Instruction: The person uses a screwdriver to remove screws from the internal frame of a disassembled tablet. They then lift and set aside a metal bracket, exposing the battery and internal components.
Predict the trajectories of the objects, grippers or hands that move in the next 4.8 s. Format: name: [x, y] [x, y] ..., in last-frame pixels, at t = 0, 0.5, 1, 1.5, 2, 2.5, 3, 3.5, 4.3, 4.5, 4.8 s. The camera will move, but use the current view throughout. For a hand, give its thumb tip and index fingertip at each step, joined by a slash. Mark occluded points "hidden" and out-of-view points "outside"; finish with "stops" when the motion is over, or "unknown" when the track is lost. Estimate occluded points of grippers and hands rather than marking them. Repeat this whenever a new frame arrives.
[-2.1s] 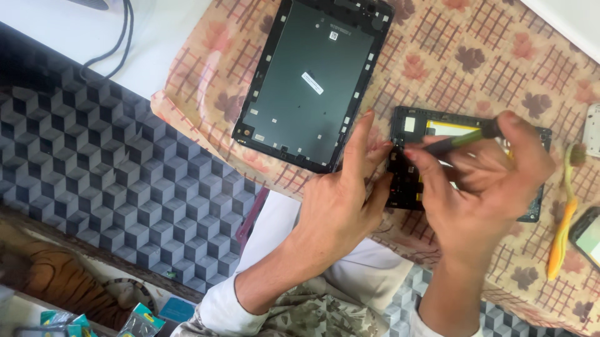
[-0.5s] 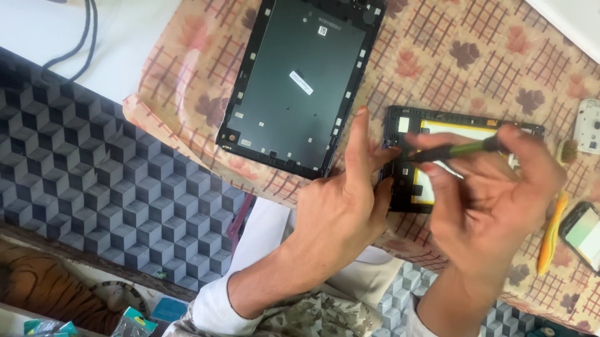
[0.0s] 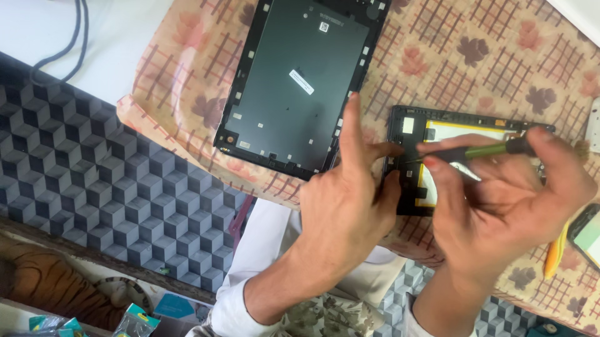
black and green screwdriver: [469, 153] [475, 155] [476, 152] [475, 148] [506, 153] [501, 148] [482, 141] [472, 141] [452, 138] [445, 134] [448, 131]
left hand: [387, 177]/[340, 98] [386, 183]/[351, 103] [386, 183]/[345, 102] [386, 181]/[347, 101] [392, 178]/[345, 94] [313, 120]/[239, 45] [368, 180]/[330, 109] [379, 173]/[332, 102] [372, 177]/[329, 98] [362, 173]/[325, 98] [363, 175]/[325, 99]
right hand: [442, 156]/[535, 137] [446, 164]/[547, 131] [432, 164]/[549, 135] [427, 166]/[549, 139] [458, 162]/[587, 147] [456, 164]/[578, 147] [459, 147]/[552, 144] [445, 153]/[536, 141] [402, 147]/[508, 130] [409, 136]/[496, 118] [420, 138]/[510, 109]

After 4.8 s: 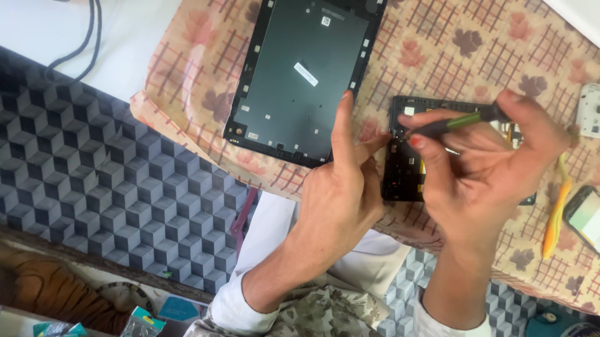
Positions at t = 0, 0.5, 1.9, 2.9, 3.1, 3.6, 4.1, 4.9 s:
black and green screwdriver: [448, 124] [443, 130] [452, 116] [467, 122] [468, 120] [461, 129] [454, 123] [472, 113]
left hand: [367, 170]/[333, 97] [371, 173]/[340, 96] [381, 165]/[340, 97] [367, 164]/[329, 95] [379, 159]/[335, 92] [380, 120]/[360, 34] [383, 122]/[359, 30] [379, 118]/[376, 45]
right hand: [421, 133]/[505, 103] [415, 139]/[496, 96] [426, 136]/[511, 72] [428, 128]/[523, 103] [427, 130]/[527, 94] [423, 131]/[518, 115] [422, 135]/[506, 105] [436, 127]/[540, 103]

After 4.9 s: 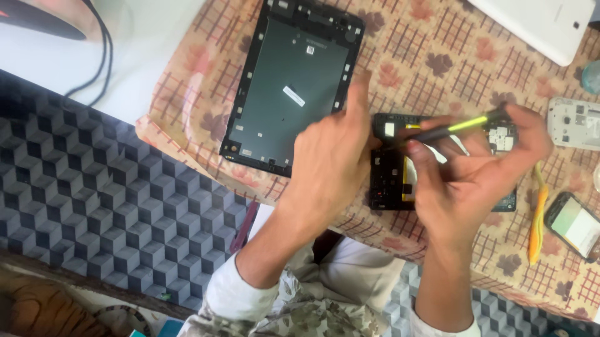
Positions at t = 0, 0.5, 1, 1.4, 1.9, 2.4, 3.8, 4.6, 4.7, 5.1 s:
black and green screwdriver: [448, 129] [500, 152] [499, 174] [495, 177] [495, 178] [491, 176] [492, 178] [439, 183] [435, 183] [431, 181]
left hand: [365, 137]/[356, 74] [361, 150]/[387, 106] [362, 143]/[405, 106] [372, 138]/[404, 123] [369, 132]/[389, 130] [362, 133]/[386, 130] [333, 107]/[363, 102] [351, 142]/[355, 139] [345, 141]/[352, 136] [340, 139]/[352, 128]
right hand: [419, 143]/[504, 117] [458, 156]/[562, 152] [456, 178]/[549, 182] [456, 176]/[546, 179] [456, 179]/[545, 181] [452, 179]/[536, 179] [452, 180]/[537, 185] [421, 172]/[471, 195] [415, 171]/[465, 191] [406, 171]/[456, 190]

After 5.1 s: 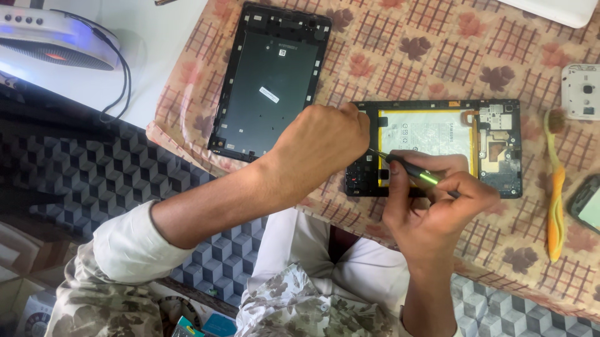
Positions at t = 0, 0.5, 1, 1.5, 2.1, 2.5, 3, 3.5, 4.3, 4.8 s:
left hand: [329, 139]/[337, 127] [327, 147]/[335, 132] [339, 147]/[341, 144] [336, 149]/[337, 137] [347, 142]/[347, 136] [340, 156]/[341, 152] [344, 151]/[343, 149] [334, 153]/[340, 140] [355, 161]/[345, 149] [342, 171]/[343, 163]
right hand: [396, 165]/[443, 181] [399, 165]/[447, 177] [393, 166]/[440, 178] [397, 170]/[443, 178] [403, 174]/[450, 179] [403, 175]/[452, 178] [404, 176]/[449, 177] [404, 177]/[452, 176] [405, 168]/[433, 161] [406, 166]/[409, 158]

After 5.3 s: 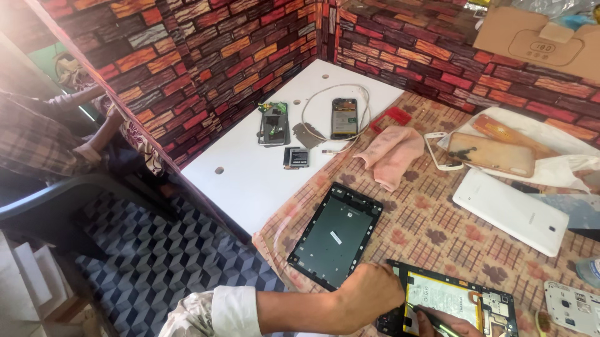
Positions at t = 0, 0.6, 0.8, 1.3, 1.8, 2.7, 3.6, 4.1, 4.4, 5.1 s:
black and green screwdriver: [439, 325] [445, 327] [447, 323] [449, 321] [452, 312] [427, 290] [411, 279] [411, 266] [409, 267] [414, 271]
left hand: [375, 296]/[377, 288] [378, 273]/[382, 269] [385, 280]/[382, 279] [381, 272]/[381, 270] [387, 274]/[385, 268] stops
right hand: [426, 310]/[429, 304] [430, 321]/[468, 330] [430, 315]/[468, 327] [432, 315]/[469, 325] [435, 304]/[478, 319] [416, 288]/[454, 291] [397, 284]/[428, 275] [399, 273]/[429, 252] [397, 274]/[428, 252] [400, 279]/[434, 254]

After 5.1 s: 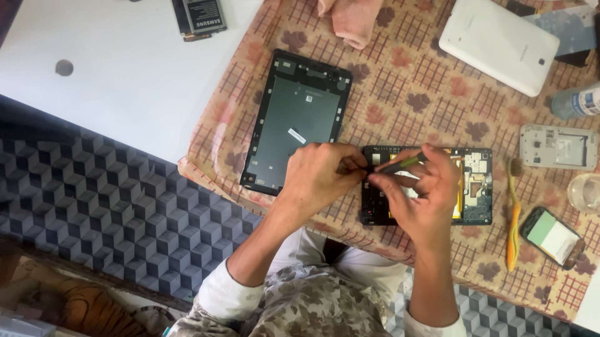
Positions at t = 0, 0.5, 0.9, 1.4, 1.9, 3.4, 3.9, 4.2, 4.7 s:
black and green screwdriver: [399, 165] [407, 167] [407, 166] [403, 161] [411, 159] [456, 166] [459, 169] [461, 168] [473, 181]
left hand: [362, 173]/[362, 166] [361, 172]/[358, 161] [358, 169]/[360, 159] [359, 169]/[360, 162] [358, 171]/[361, 164] [353, 216]/[357, 212] [343, 216]/[352, 206] [341, 222]/[349, 204] [313, 150]/[303, 147]
right hand: [381, 175]/[425, 142] [390, 175]/[438, 153] [379, 174]/[441, 156] [383, 169]/[433, 146] [385, 170]/[445, 140] [425, 173]/[503, 159] [430, 175]/[507, 162] [433, 175]/[510, 161] [440, 187]/[516, 180]

